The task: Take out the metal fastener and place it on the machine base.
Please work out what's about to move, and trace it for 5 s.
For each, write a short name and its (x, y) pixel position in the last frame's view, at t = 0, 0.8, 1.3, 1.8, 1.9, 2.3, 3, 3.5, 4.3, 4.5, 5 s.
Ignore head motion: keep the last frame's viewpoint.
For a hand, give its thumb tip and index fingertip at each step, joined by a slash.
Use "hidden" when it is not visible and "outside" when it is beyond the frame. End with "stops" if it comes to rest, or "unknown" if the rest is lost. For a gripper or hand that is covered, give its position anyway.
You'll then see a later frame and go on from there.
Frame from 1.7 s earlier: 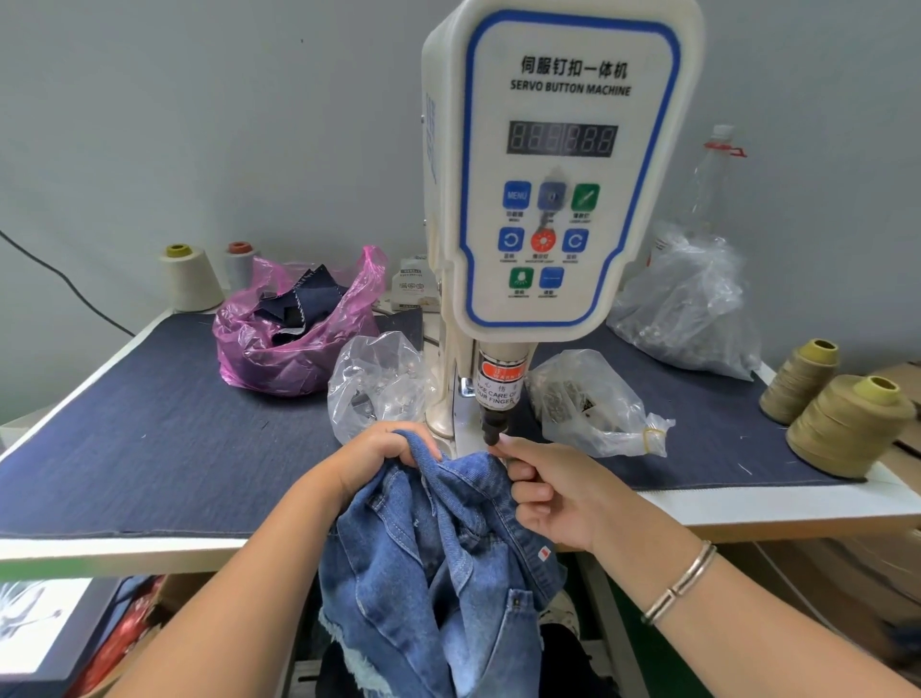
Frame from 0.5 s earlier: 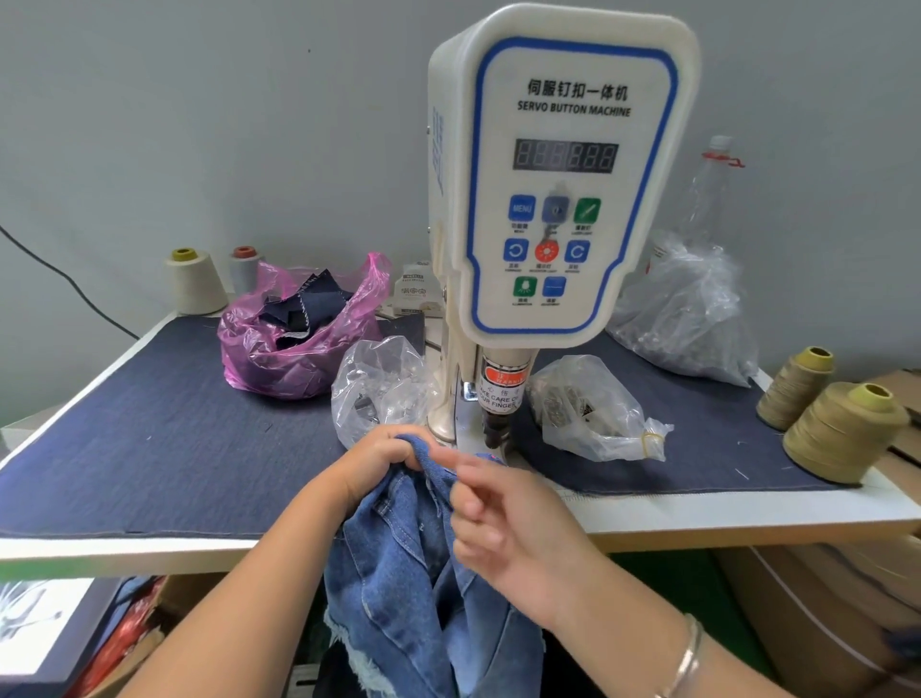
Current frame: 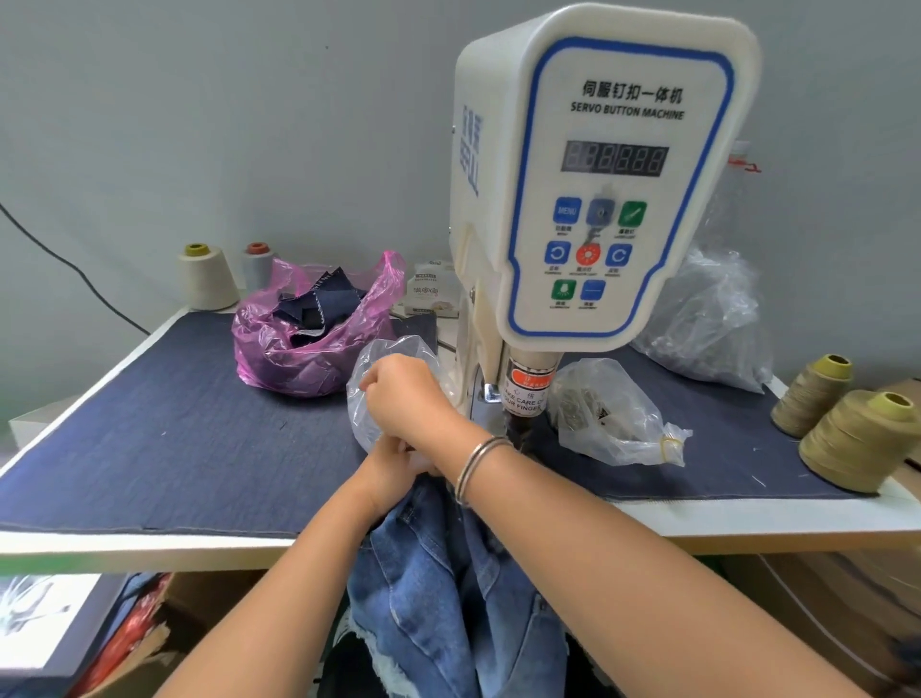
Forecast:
small metal fastener: hidden hidden hidden hidden hidden (437, 452) (510, 457) stops
left hand: (420, 448)/(437, 437) (441, 482)/(456, 471) (442, 481)/(451, 477) (439, 483)/(448, 474) (437, 483)/(453, 465) (444, 473)/(461, 473) (433, 490)/(459, 493) stops
right hand: (382, 384)/(369, 383) (395, 394)/(391, 394) (397, 394)/(394, 397) (375, 387)/(369, 392) (374, 377)/(373, 381) (436, 460)/(434, 462) (503, 459)/(518, 465) (504, 455)/(528, 464) (507, 460)/(506, 460) stops

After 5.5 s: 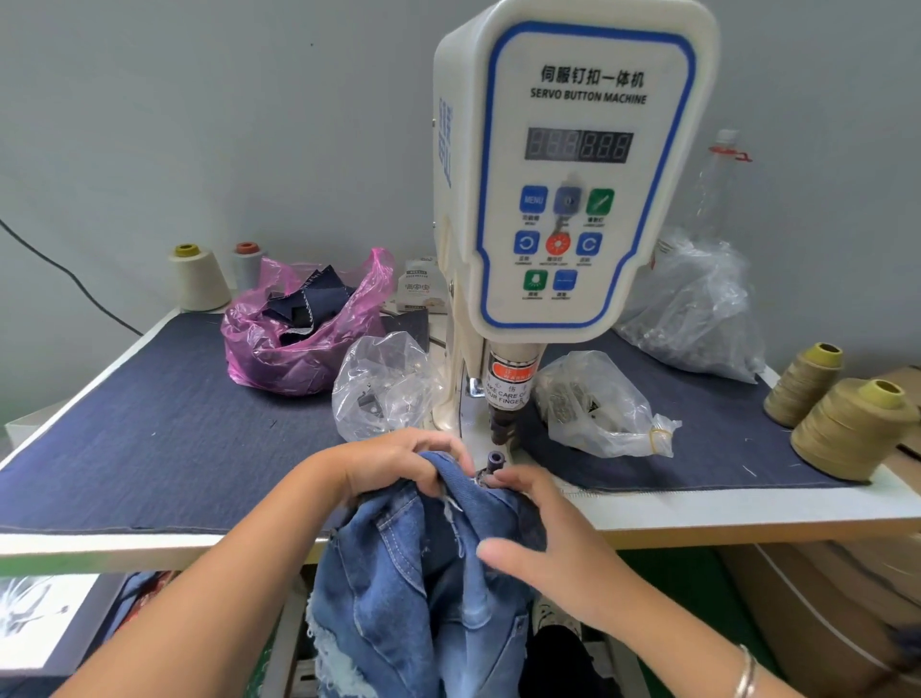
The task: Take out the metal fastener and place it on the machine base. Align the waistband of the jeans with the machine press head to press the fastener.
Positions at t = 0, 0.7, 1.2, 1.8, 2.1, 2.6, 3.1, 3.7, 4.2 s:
blue ripped denim shorts: (427, 583) (510, 578) (494, 566) (491, 554) (493, 549) (493, 552) (496, 555) (492, 557) (500, 555)
left hand: (431, 496)/(469, 485) (448, 550)/(468, 502) (430, 490)/(471, 467) (468, 459)/(485, 441) (491, 429)/(494, 409) (475, 461)/(483, 430) (472, 461)/(485, 422) (463, 444)/(459, 440) (473, 465)/(494, 432)
right hand: (473, 553)/(483, 478) (524, 470)/(501, 497) (524, 456)/(506, 470) (512, 452)/(502, 449) (524, 430)/(512, 437) (530, 442)/(516, 448) (530, 457)/(514, 450) (542, 443)/(529, 399) (545, 465)/(545, 448)

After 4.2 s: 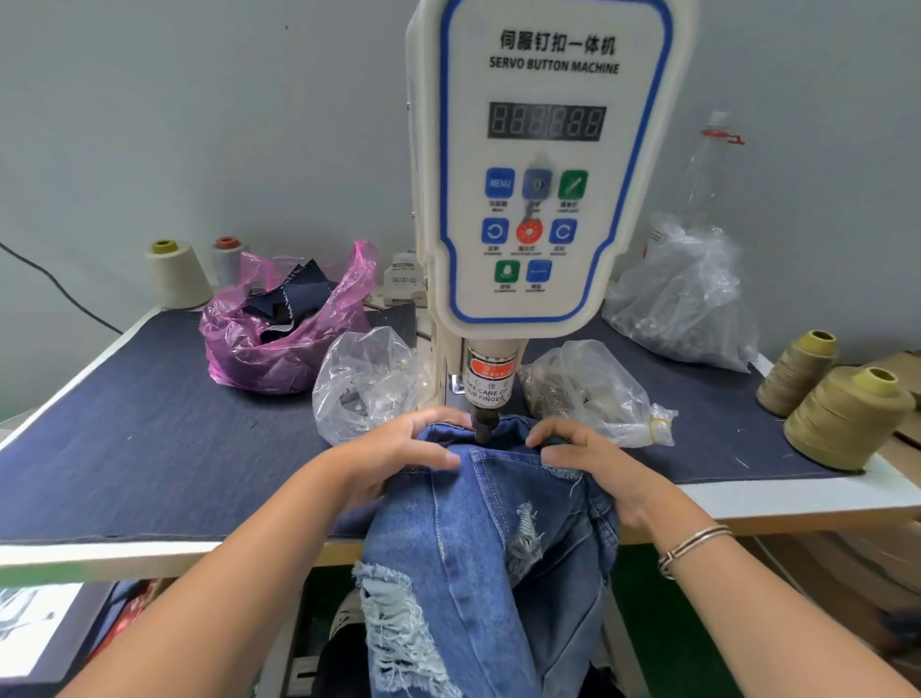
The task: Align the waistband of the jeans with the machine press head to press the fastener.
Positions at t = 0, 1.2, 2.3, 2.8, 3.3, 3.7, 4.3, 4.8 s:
left hand: (457, 463)/(478, 429) (453, 460)/(462, 417) (451, 459)/(460, 416) (452, 455)/(459, 410) (448, 455)/(459, 411) (447, 457)/(460, 411) (443, 460)/(458, 417) (445, 466)/(461, 424)
right hand: (531, 462)/(531, 445) (530, 472)/(512, 428) (529, 469)/(513, 427) (533, 465)/(520, 426) (534, 463)/(519, 426) stops

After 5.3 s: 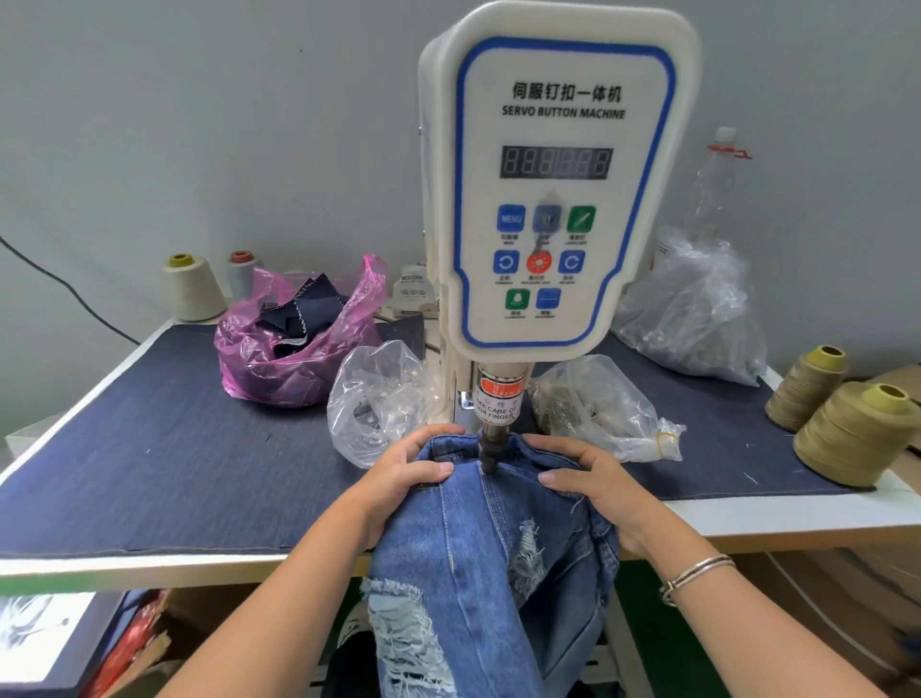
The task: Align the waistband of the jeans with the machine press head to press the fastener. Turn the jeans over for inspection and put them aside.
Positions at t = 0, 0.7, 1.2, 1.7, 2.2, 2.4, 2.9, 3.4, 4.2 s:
blue ripped denim shorts: (489, 564) (489, 573) (495, 579) (486, 580) (486, 604) (476, 614) (414, 627) (328, 606) (448, 581)
left hand: (453, 474)/(469, 435) (460, 470)/(470, 430) (455, 483)/(481, 445) (465, 487)/(479, 456) (464, 564)/(486, 537) (440, 594)/(473, 561) (372, 591)/(397, 577) (315, 465)/(307, 478) (306, 473)/(246, 444)
right hand: (535, 478)/(519, 438) (540, 463)/(523, 436) (533, 464)/(508, 481) (523, 467)/(502, 476) (532, 471)/(500, 488) (518, 493)/(485, 508) (429, 554)/(415, 544) (436, 591)/(454, 618) (576, 536)/(653, 528)

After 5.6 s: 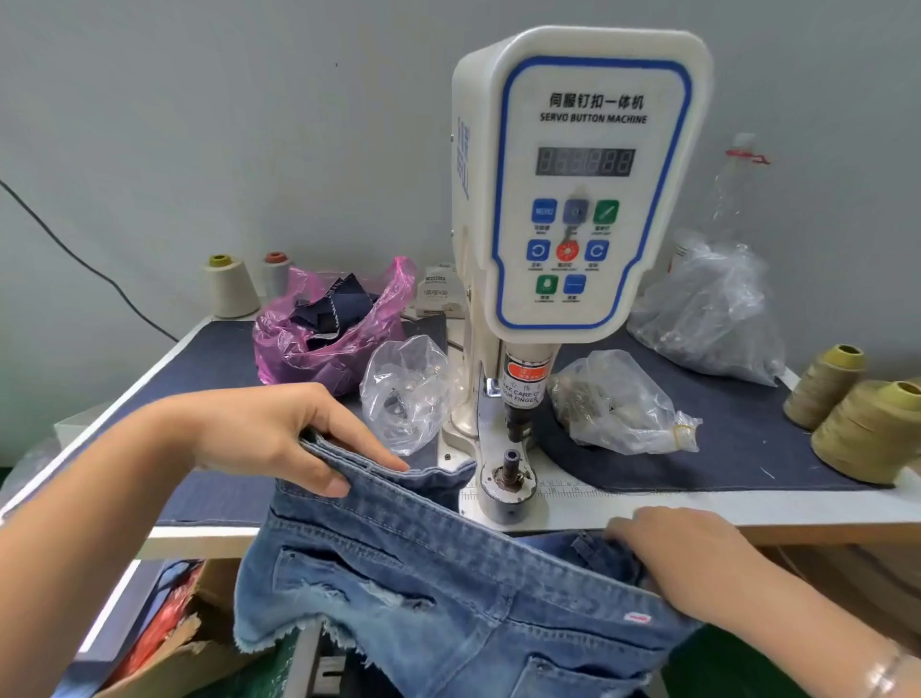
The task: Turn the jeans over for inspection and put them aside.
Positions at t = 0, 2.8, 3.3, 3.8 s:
blue ripped denim shorts: (460, 593) (586, 612) (558, 622) (422, 537)
left hand: (346, 489)/(404, 469) (425, 540)/(443, 548) (534, 561)/(549, 590) (418, 429)/(414, 426)
right hand: (634, 548)/(600, 527) (663, 496)/(600, 478) unknown

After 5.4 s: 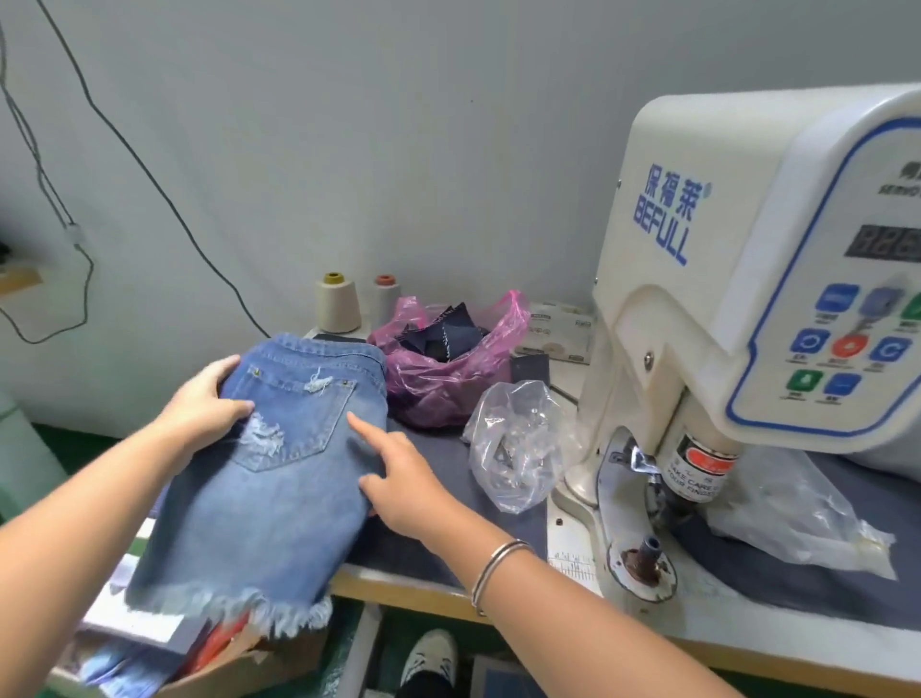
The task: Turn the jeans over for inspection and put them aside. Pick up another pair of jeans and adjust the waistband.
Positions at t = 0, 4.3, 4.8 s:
blue ripped denim shorts: (271, 482) (217, 513) hidden
pale blue denim garment: hidden (356, 496) (328, 425)
left hand: (248, 410)/(237, 362) (256, 300)/(312, 280) (253, 340)/(274, 303)
right hand: (371, 473)/(354, 410) (431, 306)/(415, 305) (380, 263)/(381, 217)

